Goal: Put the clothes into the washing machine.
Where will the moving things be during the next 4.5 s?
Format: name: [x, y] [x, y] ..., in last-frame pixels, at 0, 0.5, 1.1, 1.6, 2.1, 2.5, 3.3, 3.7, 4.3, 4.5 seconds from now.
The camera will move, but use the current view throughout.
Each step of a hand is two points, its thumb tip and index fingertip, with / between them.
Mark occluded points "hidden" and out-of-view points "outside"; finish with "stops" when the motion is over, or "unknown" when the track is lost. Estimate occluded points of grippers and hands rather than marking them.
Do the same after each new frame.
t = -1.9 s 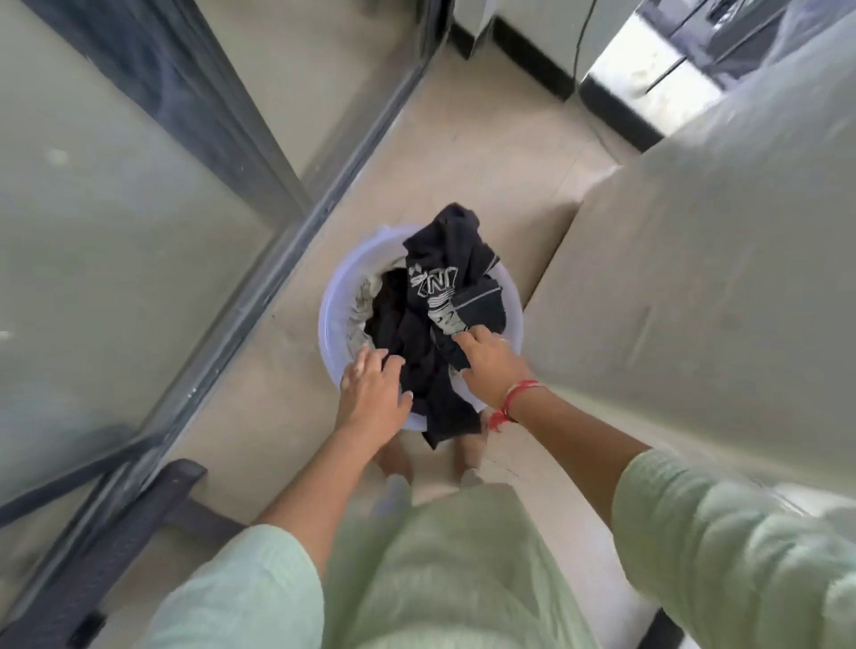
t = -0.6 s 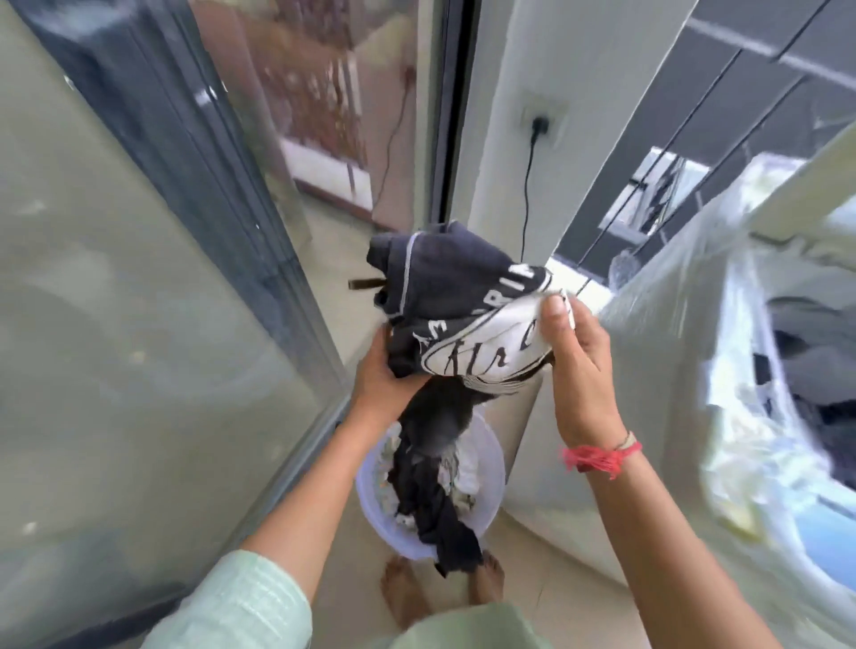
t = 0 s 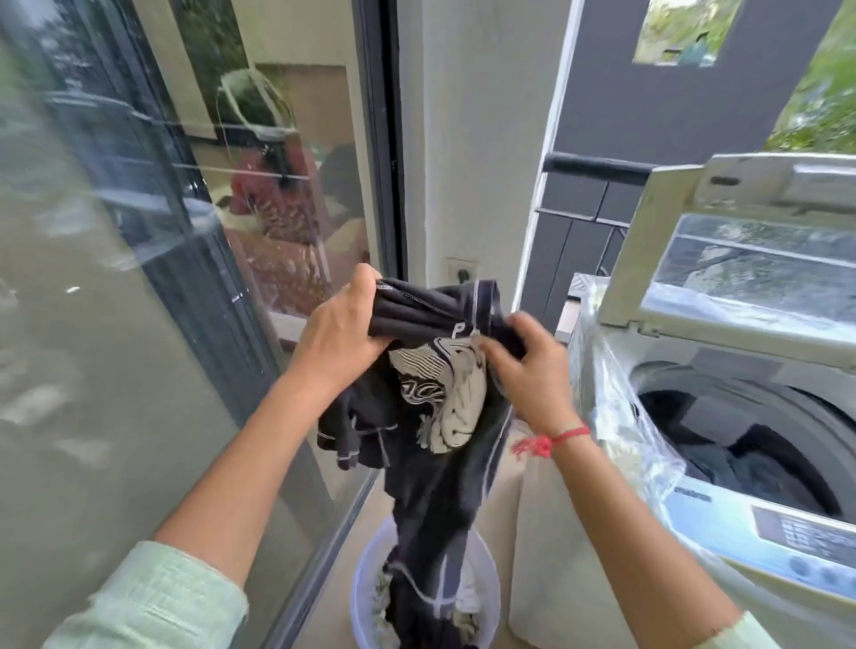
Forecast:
black printed T-shirt: [428, 401] [551, 372] [728, 233] [803, 399] [750, 457] [723, 485] [772, 483] stops
plain black garment: [421, 632] [421, 632] [421, 632] [421, 632] [421, 632] [421, 632] [421, 632] [421, 632] [424, 616] [416, 608]
left hand: [393, 322]/[378, 287] [510, 248]/[476, 236] [692, 48]/[633, 55] [737, 310]/[728, 304] [691, 465]/[675, 453] [722, 437]/[706, 429] [422, 529]/[406, 532] outside/[369, 633] outside/[372, 630] outside/[344, 632]
right hand: [488, 324]/[500, 328] [606, 249]/[624, 256] outside outside outside [788, 543]/[750, 515] [486, 493]/[470, 484] [441, 612]/[447, 607] [423, 598]/[411, 593] [419, 578]/[410, 570]

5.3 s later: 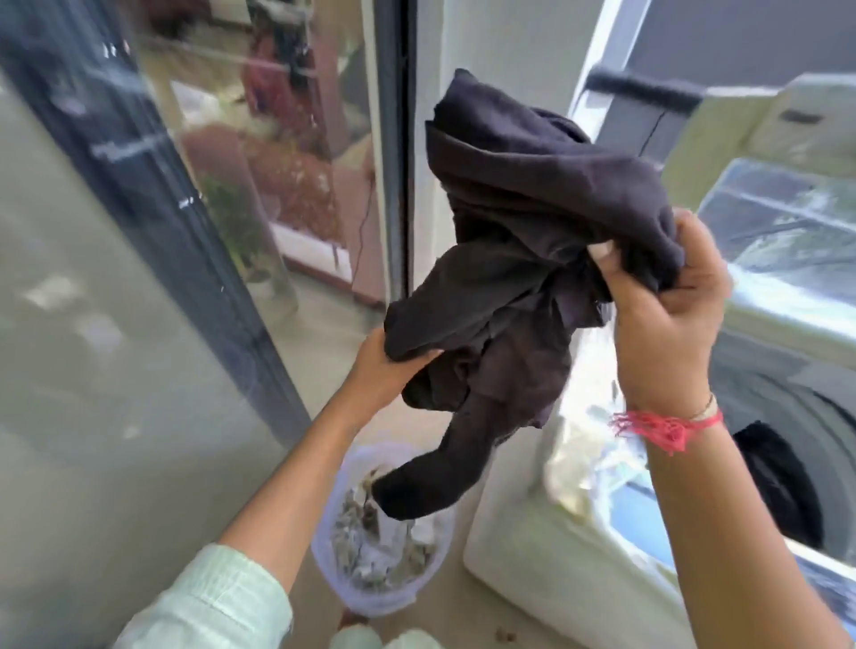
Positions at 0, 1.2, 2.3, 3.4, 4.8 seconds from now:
plain black garment: [522, 268] [729, 419] outside [716, 472] [716, 472]
left hand: [443, 354]/[431, 327] [706, 361]/[730, 315] [792, 421]/[796, 413] [676, 419]/[670, 393] [345, 561]/[349, 546]
right hand: [594, 245]/[634, 256] [766, 387]/[758, 374] outside [770, 437]/[763, 420] [386, 545]/[371, 525]

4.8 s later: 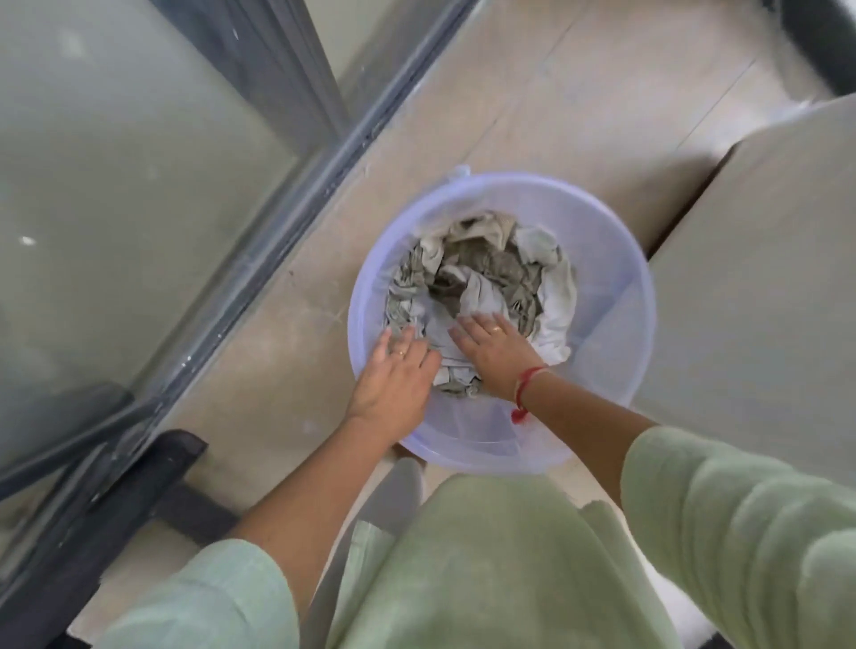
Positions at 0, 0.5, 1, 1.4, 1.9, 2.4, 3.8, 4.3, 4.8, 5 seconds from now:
large beige bedsheet: [461, 301] [463, 315] [500, 360] [669, 497] hidden hidden hidden hidden hidden hidden
left hand: [418, 392]/[422, 363] [437, 382]/[436, 326] [452, 385]/[460, 332] [613, 455]/[528, 337] unknown
right hand: [482, 358]/[455, 319] [477, 328]/[482, 322] [570, 413]/[592, 428] outside unknown

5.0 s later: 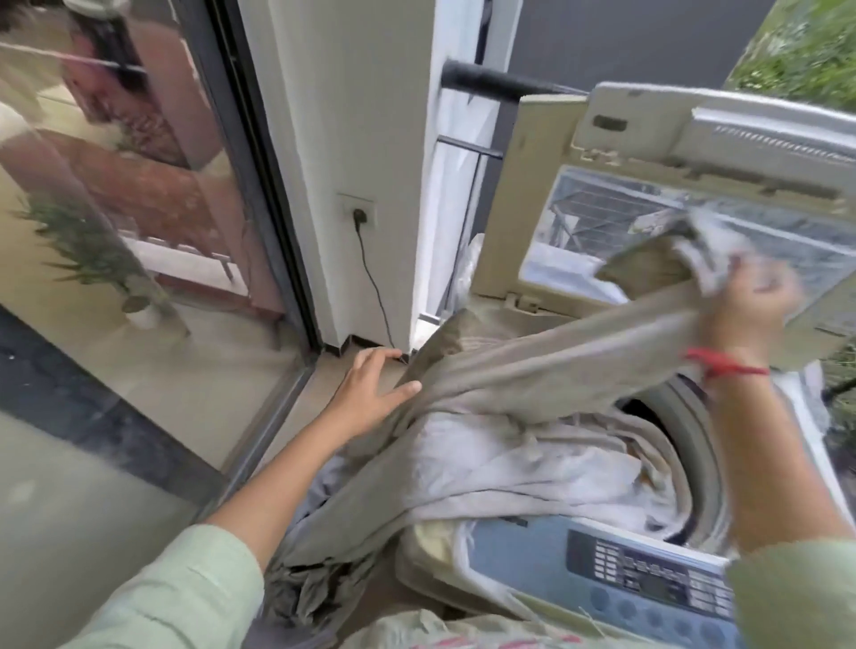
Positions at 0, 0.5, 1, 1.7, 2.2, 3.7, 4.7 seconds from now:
large beige bedsheet: [495, 428] [454, 455] [419, 471] [525, 329] [456, 430] [600, 390] [498, 429]
left hand: [421, 385]/[402, 356] [370, 442]/[355, 393] [379, 544]/[332, 462] [484, 359]/[486, 324] [358, 430]/[339, 385] [495, 309]/[510, 293] [310, 449]/[289, 425]
right hand: [687, 243]/[676, 275] [452, 390]/[456, 354] [365, 518]/[397, 477] [772, 288]/[785, 244] [508, 383]/[506, 360] [740, 323]/[740, 279] [437, 415]/[442, 352]

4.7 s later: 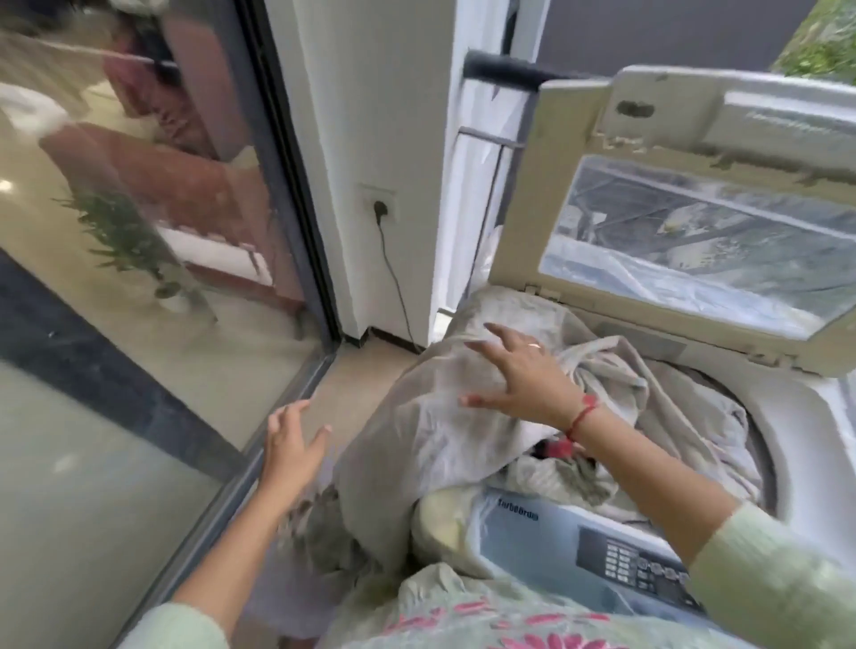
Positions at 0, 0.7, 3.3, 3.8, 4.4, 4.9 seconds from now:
large beige bedsheet: [508, 422] [427, 379] [479, 325] [597, 385] [547, 410] [534, 408]
left hand: [323, 434]/[303, 410] [304, 488]/[282, 451] [355, 412]/[327, 381] [514, 403]/[498, 351] [475, 400]/[453, 362] [395, 453]/[371, 386]
right hand: [447, 405]/[454, 343] [465, 241]/[462, 264] unknown

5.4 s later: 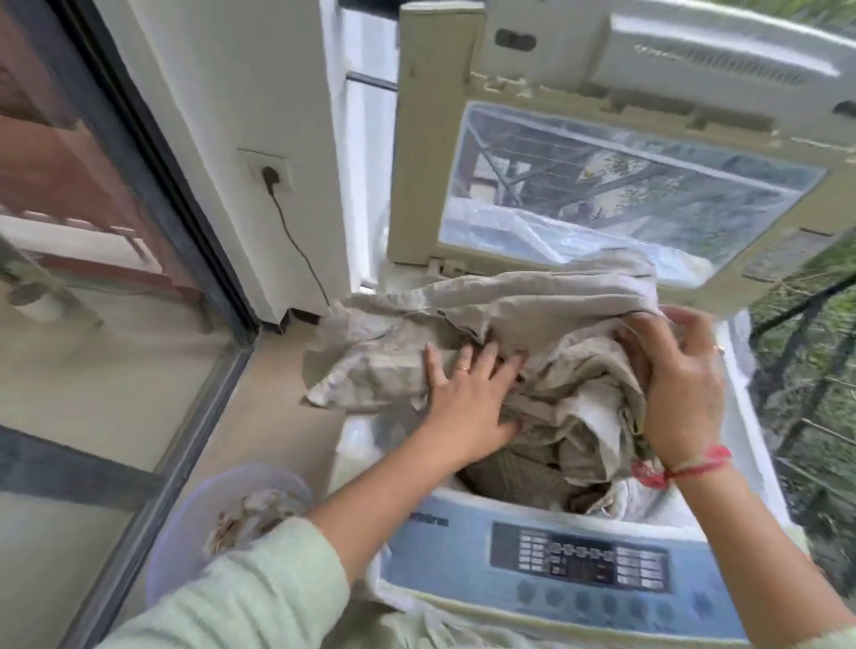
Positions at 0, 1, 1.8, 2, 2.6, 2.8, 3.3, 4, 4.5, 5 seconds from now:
large beige bedsheet: [522, 361] [514, 433] [514, 436] [505, 440] [521, 421] [525, 427] [525, 427] [525, 427] hidden hidden
left hand: [516, 417]/[513, 350] [518, 437]/[514, 388] [507, 462]/[498, 384] [499, 459]/[492, 389] [502, 411]/[498, 364] [520, 384]/[513, 336] [165, 450]/[151, 402] outside [166, 619]/[166, 600] [220, 578]/[213, 552]
right hand: [627, 348]/[627, 318] [561, 416]/[566, 403] [543, 490]/[533, 400] [527, 476]/[527, 401] [555, 437]/[539, 362] [546, 409]/[574, 326] [204, 514]/[231, 412] outside [233, 568]/[236, 529] [293, 528]/[289, 502]

